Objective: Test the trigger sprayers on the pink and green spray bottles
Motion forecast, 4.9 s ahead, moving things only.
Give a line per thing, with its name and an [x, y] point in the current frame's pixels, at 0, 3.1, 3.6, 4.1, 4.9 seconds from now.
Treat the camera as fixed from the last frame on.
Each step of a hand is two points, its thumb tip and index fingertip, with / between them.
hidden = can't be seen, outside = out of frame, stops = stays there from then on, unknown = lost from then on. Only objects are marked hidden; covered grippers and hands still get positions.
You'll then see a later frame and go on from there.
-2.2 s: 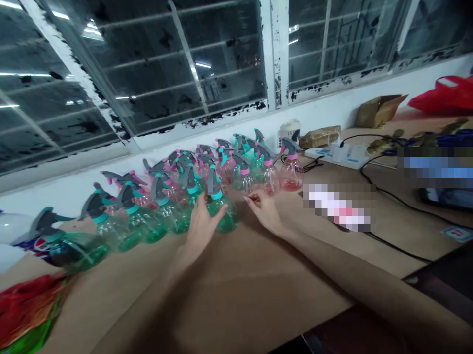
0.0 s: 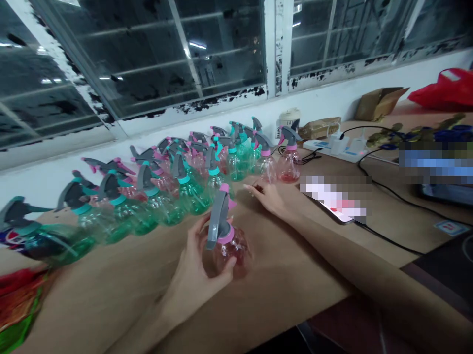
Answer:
pink spray bottle with grey head: [230, 244] hidden hidden [217, 251] [217, 254]
right hand: [247, 187]/[252, 195] [240, 206]/[239, 206] [241, 205]/[241, 205] [243, 202]/[242, 203] [246, 200]/[246, 201]

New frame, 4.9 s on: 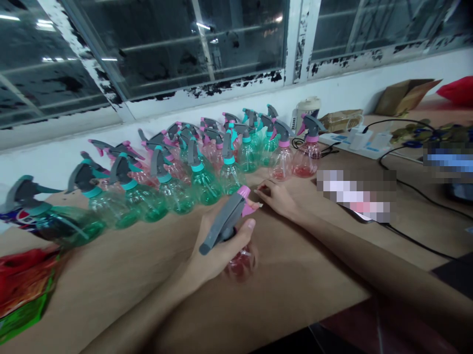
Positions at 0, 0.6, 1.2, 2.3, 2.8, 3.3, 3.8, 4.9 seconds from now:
pink spray bottle with grey head: [237, 244] [237, 244] [239, 246] [258, 188] [253, 169] [255, 161] stops
pink spray bottle with grey head: [284, 156] [284, 156] [284, 156] [284, 156] [284, 156] [284, 156] [284, 156] [292, 188]
left hand: [251, 223]/[253, 208] [249, 223]/[253, 207] [248, 237]/[248, 203] [263, 196]/[249, 179] [256, 174]/[243, 164] [260, 165]/[245, 157] [256, 215]/[253, 204] [247, 240]/[246, 224]
right hand: [258, 191]/[258, 192] [263, 187]/[263, 188] [263, 186]/[263, 188] [280, 167]/[279, 168] [260, 178]/[265, 170] [269, 169]/[272, 169] [273, 164]/[291, 158] [278, 206]/[302, 188]

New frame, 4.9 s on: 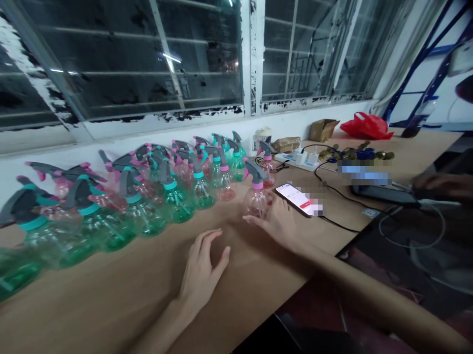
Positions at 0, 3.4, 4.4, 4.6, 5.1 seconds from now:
pink spray bottle with grey head: [257, 198] [218, 237] stops
left hand: [224, 248]/[222, 234] [223, 230]/[221, 246] [222, 228]/[222, 240] [222, 228]/[223, 240] unknown
right hand: [249, 215]/[266, 198] [232, 213]/[234, 207] [238, 203]/[243, 200] stops

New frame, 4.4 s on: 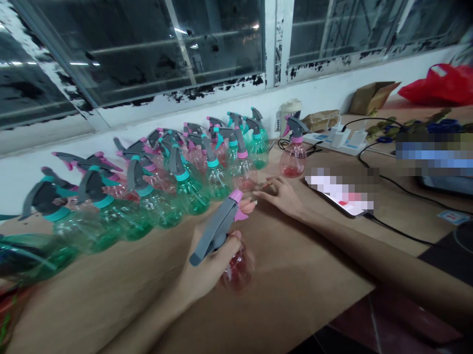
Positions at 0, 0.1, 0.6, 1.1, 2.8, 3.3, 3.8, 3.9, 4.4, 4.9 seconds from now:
pink spray bottle with grey head: [234, 255] [234, 254] [234, 254] [235, 254] [234, 252] [234, 256] [233, 248] [233, 251] [274, 214] [275, 169]
right hand: [257, 194]/[263, 190] [257, 195]/[262, 191] [256, 196]/[262, 192] [256, 197]/[262, 193] [256, 197]/[261, 196] [254, 198]/[259, 196] [252, 286]/[250, 240] [236, 324]/[240, 242] [262, 229]/[268, 209] [269, 175]/[276, 161]

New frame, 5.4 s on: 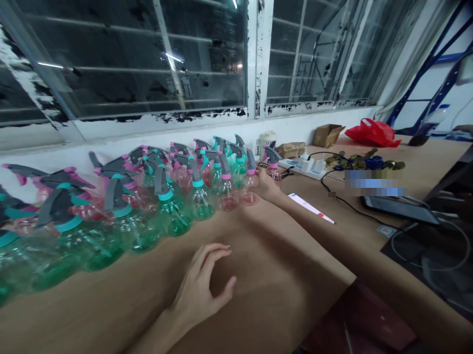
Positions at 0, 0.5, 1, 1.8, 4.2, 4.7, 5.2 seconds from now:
pink spray bottle with grey head: [273, 172] [273, 172] [279, 175] [214, 301] [201, 297] stops
left hand: [228, 275]/[231, 256] [228, 275]/[231, 256] [228, 275]/[232, 257] [229, 261]/[220, 220] [208, 263]/[222, 248] [208, 257]/[215, 256] [215, 253]/[223, 242]
right hand: [250, 189]/[253, 170] [273, 171]/[283, 165] [276, 160]/[280, 163] [210, 268]/[224, 258] [218, 246]/[214, 237] stops

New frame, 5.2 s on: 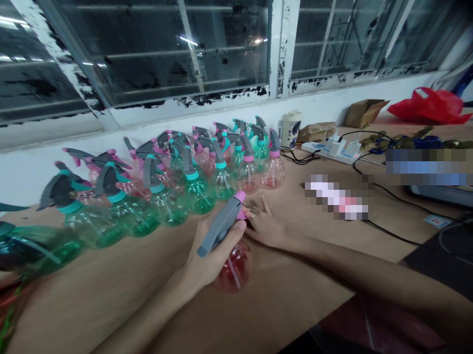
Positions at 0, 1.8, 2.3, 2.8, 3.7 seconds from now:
pink spray bottle with grey head: [231, 255] [232, 250] [232, 252] [230, 246] [285, 220]
left hand: [241, 223]/[248, 215] [244, 222]/[242, 224] [250, 225]/[248, 220] [239, 215]/[234, 201] [267, 245]/[245, 204]
right hand: [239, 225]/[235, 214] [239, 225]/[236, 214] [239, 226]/[236, 215] [250, 241]/[239, 220] [281, 237]/[286, 209]

